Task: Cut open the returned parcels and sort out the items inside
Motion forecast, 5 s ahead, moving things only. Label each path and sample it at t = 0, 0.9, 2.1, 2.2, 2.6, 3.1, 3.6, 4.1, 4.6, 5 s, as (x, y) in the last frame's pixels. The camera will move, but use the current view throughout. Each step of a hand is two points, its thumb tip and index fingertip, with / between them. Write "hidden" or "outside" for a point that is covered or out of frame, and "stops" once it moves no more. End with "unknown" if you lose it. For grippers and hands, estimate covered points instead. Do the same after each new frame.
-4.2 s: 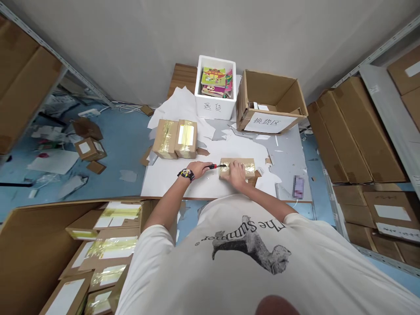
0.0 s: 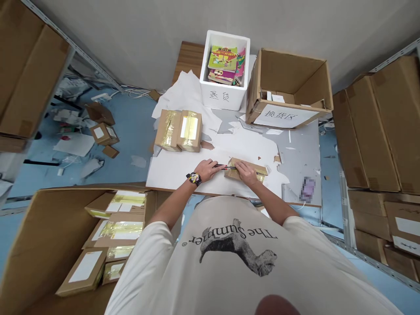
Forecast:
red and black utility knife: (220, 166) (211, 161) (203, 166) (203, 166) (203, 166) (203, 165) (252, 163) (265, 150) (261, 147) (245, 157)
small yellow-taped cardboard parcel: (246, 171) (244, 173) (245, 169) (244, 169) (243, 159) (242, 155) (248, 156) (246, 156) stops
left hand: (216, 171)/(224, 167) (210, 166)/(211, 158) (226, 165)/(229, 166) (226, 164)/(229, 166) (232, 151)/(229, 162) (201, 174)/(195, 169) (239, 174)/(237, 170) (238, 164)/(236, 142) (238, 164)/(231, 145) (239, 164)/(231, 145)
right hand: (237, 167)/(232, 165) (236, 168)/(232, 166) (267, 169)/(258, 173) unknown

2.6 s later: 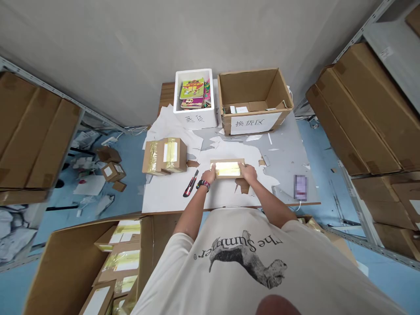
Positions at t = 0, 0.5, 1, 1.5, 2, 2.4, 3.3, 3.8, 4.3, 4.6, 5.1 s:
red and black utility knife: (191, 184) (191, 182) (230, 172) (245, 157) (237, 155) (223, 168) (224, 166) (233, 166) (252, 166) (255, 165) (268, 168)
left hand: (214, 164)/(216, 174) (192, 191)/(186, 187) (222, 185)/(220, 181) (222, 175)/(217, 155) (222, 175)/(213, 159) (222, 175)/(213, 159) (222, 175)/(213, 158) (222, 175)/(213, 159) (221, 173)/(213, 159) (220, 173)/(213, 159) (223, 170)/(221, 156)
right hand: (239, 162)/(241, 169) (238, 158)/(241, 163) (227, 175)/(227, 169) (244, 161)/(244, 159) (240, 161)/(237, 155) (226, 169)/(222, 168) (229, 169)/(223, 167) (238, 172)/(235, 168) (256, 168)/(252, 167) (259, 168)/(252, 166) (268, 171)/(264, 165)

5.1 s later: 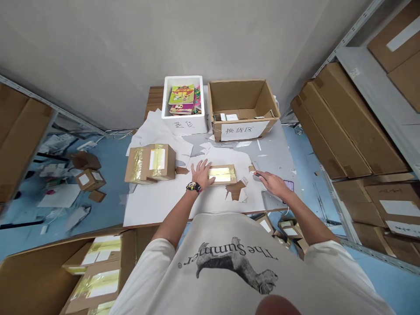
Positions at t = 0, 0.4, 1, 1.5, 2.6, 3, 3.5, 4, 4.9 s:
red and black utility knife: (259, 175) (245, 174) (243, 169) (250, 166) (248, 175) (247, 170) (256, 170) (196, 181) (189, 189)
left hand: (215, 177)/(213, 164) (221, 170)/(223, 164) (221, 168)/(222, 163) (220, 170)/(223, 166) (228, 183)/(229, 174) (228, 183)/(228, 173) (226, 176)/(225, 168) (200, 183)/(201, 180) (187, 185)/(190, 191)
right hand: (259, 178)/(255, 172) (250, 179)/(245, 172) (250, 173)/(240, 166) (254, 170)/(249, 164) (247, 172)/(245, 176) (245, 171)/(248, 174) (258, 171)/(254, 170) (210, 190)/(205, 180) (214, 177)/(214, 175)

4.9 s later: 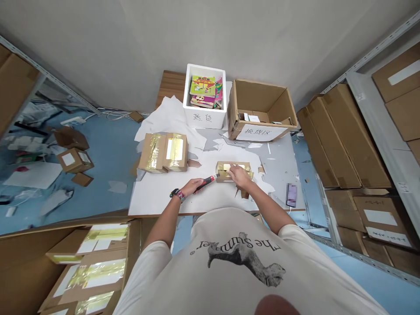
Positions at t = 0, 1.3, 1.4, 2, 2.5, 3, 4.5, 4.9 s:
red and black utility knife: (206, 182) (210, 173) (210, 173) (213, 170) (198, 176) (207, 181) stops
left hand: (204, 179)/(204, 185) (206, 183)/(208, 175) (206, 183)/(208, 175) (209, 180)/(209, 172) (197, 182)/(196, 175) (231, 178)/(233, 174) (235, 177)/(229, 171) (219, 165)/(220, 163)
right hand: (229, 173)/(228, 171) (230, 171)/(226, 163) (230, 170)/(226, 163) (229, 165)/(227, 165) (236, 173)/(234, 167) (235, 180)/(232, 180) (245, 176)/(243, 174) (237, 179)/(235, 177)

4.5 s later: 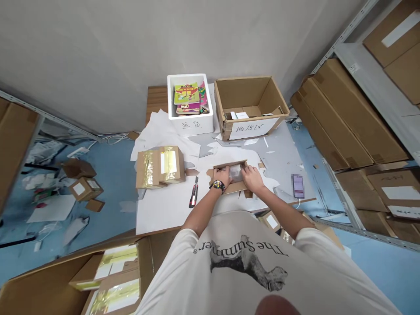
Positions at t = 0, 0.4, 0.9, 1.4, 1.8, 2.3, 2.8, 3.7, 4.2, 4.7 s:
pink illustrated booklet: hidden hidden hidden hidden (247, 163) (229, 163) (229, 166) (211, 159) (189, 98) (189, 98)
left hand: (235, 178)/(229, 173) (216, 169)/(217, 167) (213, 167)/(214, 164) (217, 167)/(219, 166) (224, 174)/(224, 167) (217, 171)/(217, 165) (210, 183)/(210, 178) (202, 165)/(203, 166) (194, 135)/(191, 131) (216, 178)/(213, 180)

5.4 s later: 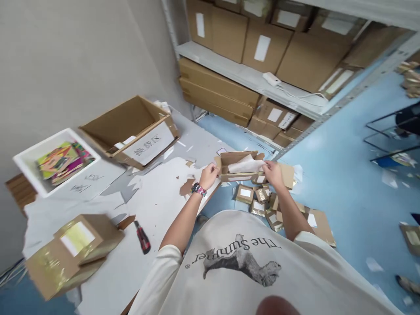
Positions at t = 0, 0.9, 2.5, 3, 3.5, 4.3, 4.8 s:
yellow-taped cardboard parcel with white labels: (89, 240) (89, 240) (162, 205) (170, 203) (169, 203) (165, 208) (165, 204)
left hand: (220, 167)/(216, 172) (210, 177)/(211, 175) (151, 217)/(149, 219) (148, 219)/(154, 218) unknown
right hand: (262, 164)/(260, 163) (237, 169)/(235, 166) (171, 191)/(173, 187) (179, 190)/(178, 184) (179, 192)/(179, 188) (167, 200)/(163, 194) (179, 193)/(176, 185)

